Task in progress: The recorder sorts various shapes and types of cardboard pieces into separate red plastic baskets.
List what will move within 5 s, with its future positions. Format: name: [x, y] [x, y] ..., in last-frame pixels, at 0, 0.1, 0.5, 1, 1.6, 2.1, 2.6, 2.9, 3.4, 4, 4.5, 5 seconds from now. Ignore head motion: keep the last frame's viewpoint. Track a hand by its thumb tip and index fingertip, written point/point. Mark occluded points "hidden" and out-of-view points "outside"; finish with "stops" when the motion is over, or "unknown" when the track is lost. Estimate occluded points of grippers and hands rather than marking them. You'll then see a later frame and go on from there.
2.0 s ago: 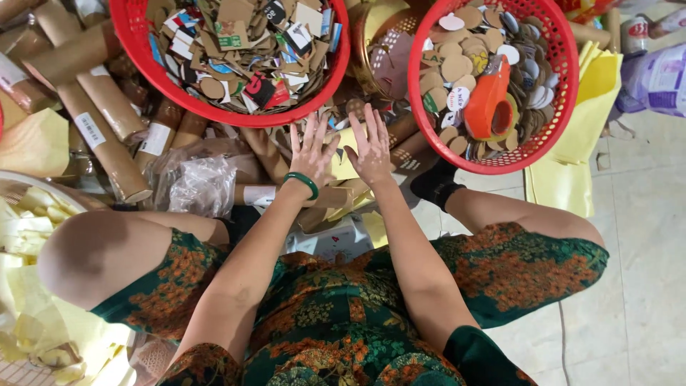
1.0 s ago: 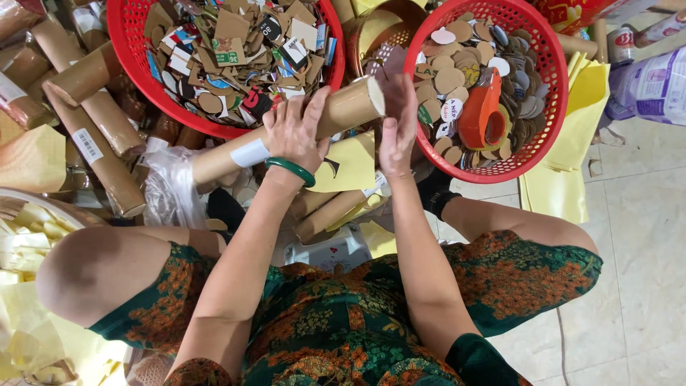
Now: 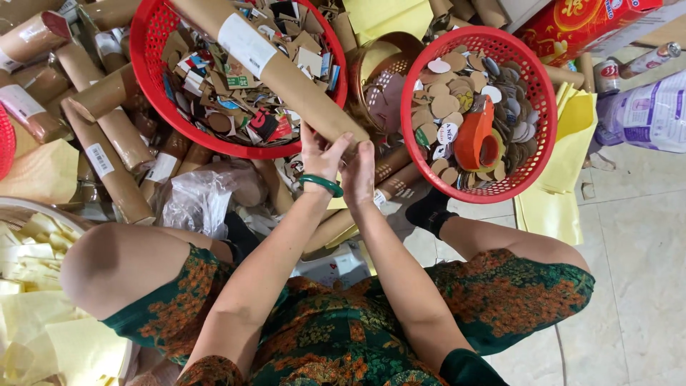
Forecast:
cardboard tube with barcode label: hidden hidden hidden hidden hidden [342, 177] [339, 174] [328, 168] [313, 143] [120, 98] [266, 94] [258, 113]
slim cardboard tube with label: [364, 209] [364, 209] [364, 209] [364, 209] [364, 209] [364, 209] [364, 209] [352, 208] [339, 175] [274, 179] [284, 87] [329, 86]
yellow paper sheet with cutout: [338, 180] [338, 180] [338, 180] [338, 167] [304, 152] [316, 140] [316, 140] [316, 140] hidden hidden hidden hidden
left hand: [348, 136]/[312, 109] [339, 131]/[301, 107] [256, 83]/[189, 37] [328, 182]/[327, 152] [318, 203]/[315, 181] [312, 212]/[314, 179] [307, 196]/[318, 168] [302, 189]/[312, 163] [279, 165]/[295, 133] [143, 193]/[51, 138] [301, 179]/[278, 153] [291, 160]/[260, 138]
right hand: [368, 143]/[352, 131] [360, 142]/[353, 132] [375, 145]/[374, 140] [341, 196]/[341, 178] [342, 169]/[351, 155] [338, 222]/[337, 194] [343, 222]/[330, 190] [346, 214]/[336, 203] [335, 185]/[337, 161] [277, 186]/[269, 160] [282, 162]/[307, 115] [339, 126]/[320, 127]

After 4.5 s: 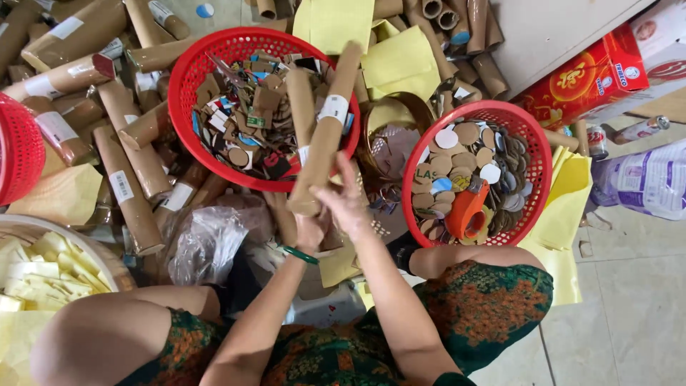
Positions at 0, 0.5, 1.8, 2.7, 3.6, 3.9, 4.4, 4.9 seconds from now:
cardboard tube with barcode label: [303, 134] [298, 148] [183, 98] stops
slim cardboard tube with label: [327, 129] [358, 132] hidden hidden hidden hidden hidden hidden
red basket of cardboard scraps: [264, 109] [264, 109] [271, 117] [287, 146] stops
left hand: [323, 210]/[306, 185] [319, 191]/[293, 171] [318, 194]/[313, 188] [319, 219]/[309, 226] [269, 192]/[260, 175] [269, 199]/[257, 181] [285, 186]/[277, 176] [263, 198]/[258, 193]
right hand: [315, 190]/[339, 153] [363, 166]/[345, 165] [342, 176]/[350, 166] [331, 193]/[333, 168] [328, 209]/[329, 191] [325, 205]/[327, 189] [331, 187]/[331, 182] [335, 184]/[335, 177]

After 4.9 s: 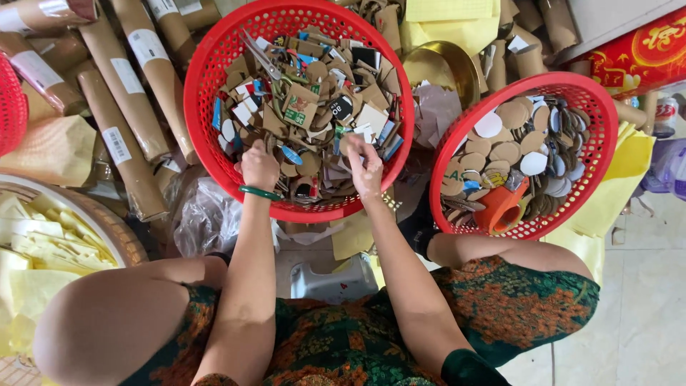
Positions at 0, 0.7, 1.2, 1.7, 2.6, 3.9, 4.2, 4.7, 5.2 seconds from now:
stack of brown and blue cardboard discs: [350, 145] [346, 129] [351, 141] [338, 139] [359, 136] [481, 119] [501, 162] stops
left hand: [268, 155]/[262, 150] [294, 138]/[291, 128] [298, 144]/[287, 136] [304, 129]/[309, 122] [282, 141]/[274, 143] [305, 135]/[309, 143] [305, 135]/[310, 143] [299, 142]/[299, 144] [307, 155]/[292, 143]
right hand: [350, 148]/[351, 140] [347, 136]/[349, 133] [349, 145]/[355, 137] [343, 144]/[342, 134] [365, 135]/[368, 127] [492, 127]/[481, 98] [473, 127]/[463, 107] [390, 122]/[384, 115] [348, 164]/[345, 151]

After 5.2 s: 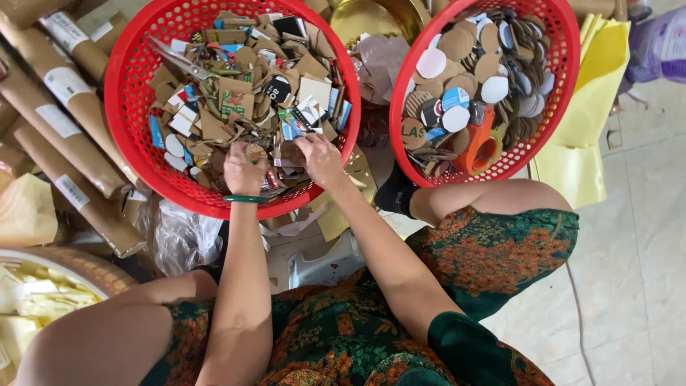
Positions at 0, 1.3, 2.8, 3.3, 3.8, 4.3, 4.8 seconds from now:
stack of brown and green cardboard discs: hidden [275, 141] [274, 153] [275, 131] [292, 127] [295, 128] [290, 125]
left hand: [265, 154]/[247, 145] [232, 163]/[219, 158] [225, 156]/[204, 141] [242, 136]/[239, 126] [229, 142]/[222, 135] [222, 156]/[206, 144] [214, 139]/[203, 141]
right hand: [306, 152]/[297, 140] [275, 145]/[276, 133] [274, 150]/[272, 138] [277, 130]/[276, 114] [292, 122]/[292, 112] [296, 122]/[296, 112] [289, 124]/[291, 111]

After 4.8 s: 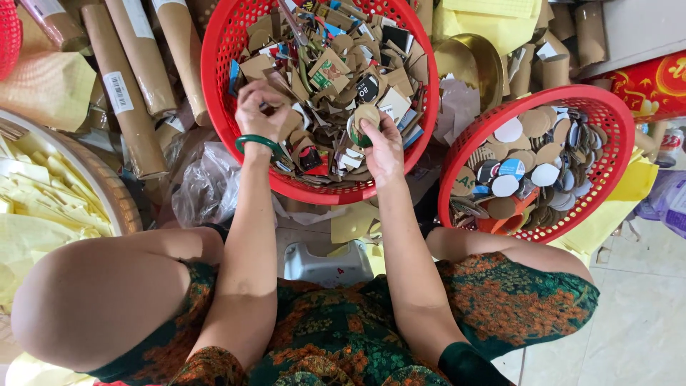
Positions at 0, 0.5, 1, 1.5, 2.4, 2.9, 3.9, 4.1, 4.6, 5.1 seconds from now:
stack of brown and green cardboard discs: [363, 123] [378, 113] [371, 121] [389, 125] [516, 153] hidden hidden hidden hidden hidden
square brown cardboard piece: [277, 105] [331, 87] [352, 113] [391, 110] [448, 128] [349, 95] [303, 79] stops
red cardboard piece with white letters: hidden hidden [274, 135] [274, 135] [274, 135] [274, 135] [274, 135] [274, 135] [278, 114] [275, 105]
black cardboard piece with red print: [312, 160] [312, 160] hidden hidden hidden hidden hidden hidden hidden [336, 121]
left hand: [286, 103]/[276, 100] [323, 117]/[318, 107] [339, 107]/[350, 98] [370, 118]/[368, 102] [409, 133]/[401, 126] [321, 99]/[318, 99] [276, 147]/[261, 123] [277, 147]/[262, 127] [267, 109]/[263, 105] [281, 132]/[275, 124]
right hand: [364, 122]/[369, 111] [383, 113]/[383, 100] [377, 119]/[375, 106] [391, 127]/[398, 114] [515, 174]/[500, 154] [453, 139]/[447, 130] [297, 149]/[298, 128] [299, 158]/[301, 151] [291, 164]/[287, 137] [341, 109]/[344, 98]

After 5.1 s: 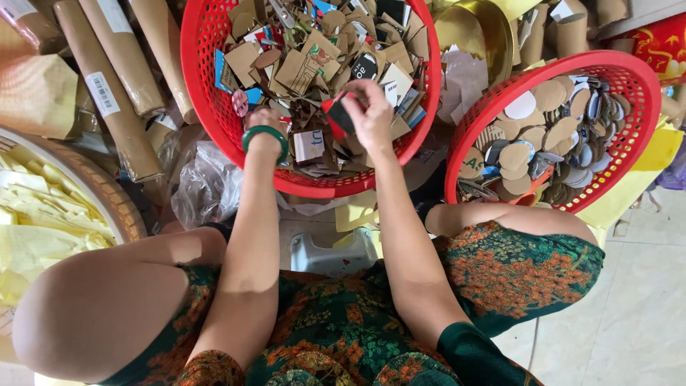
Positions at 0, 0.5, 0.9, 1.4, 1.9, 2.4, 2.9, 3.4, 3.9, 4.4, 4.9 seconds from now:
red cardboard piece with white letters: [274, 100] [269, 90] [287, 79] hidden hidden hidden hidden hidden hidden hidden hidden
black cardboard piece with red print: [340, 114] [337, 85] [327, 86] [324, 87] [325, 88] hidden hidden hidden hidden hidden hidden
bunch of white cardboard discs: hidden [287, 89] [340, 79] [347, 84] [357, 81] [351, 81] [363, 74] [371, 75] [336, 83] [330, 89] [343, 82]
left hand: [284, 124]/[277, 117] [275, 91]/[271, 81] [273, 65]/[272, 63] [290, 99]/[290, 98] [277, 94]/[276, 85] [313, 74]/[308, 72] [290, 65]/[268, 61] [311, 135]/[304, 123] [317, 82]/[322, 81] [309, 83]/[313, 81] [281, 141]/[267, 120]
right hand: [345, 99]/[348, 86] [355, 87]/[360, 71] [346, 86]/[347, 74] [350, 90]/[359, 72] [361, 89]/[367, 68] [355, 88]/[354, 74] [365, 83]/[366, 75] [374, 85]/[375, 74] [341, 94]/[339, 92] [334, 101]/[332, 89] [345, 93]/[343, 79]

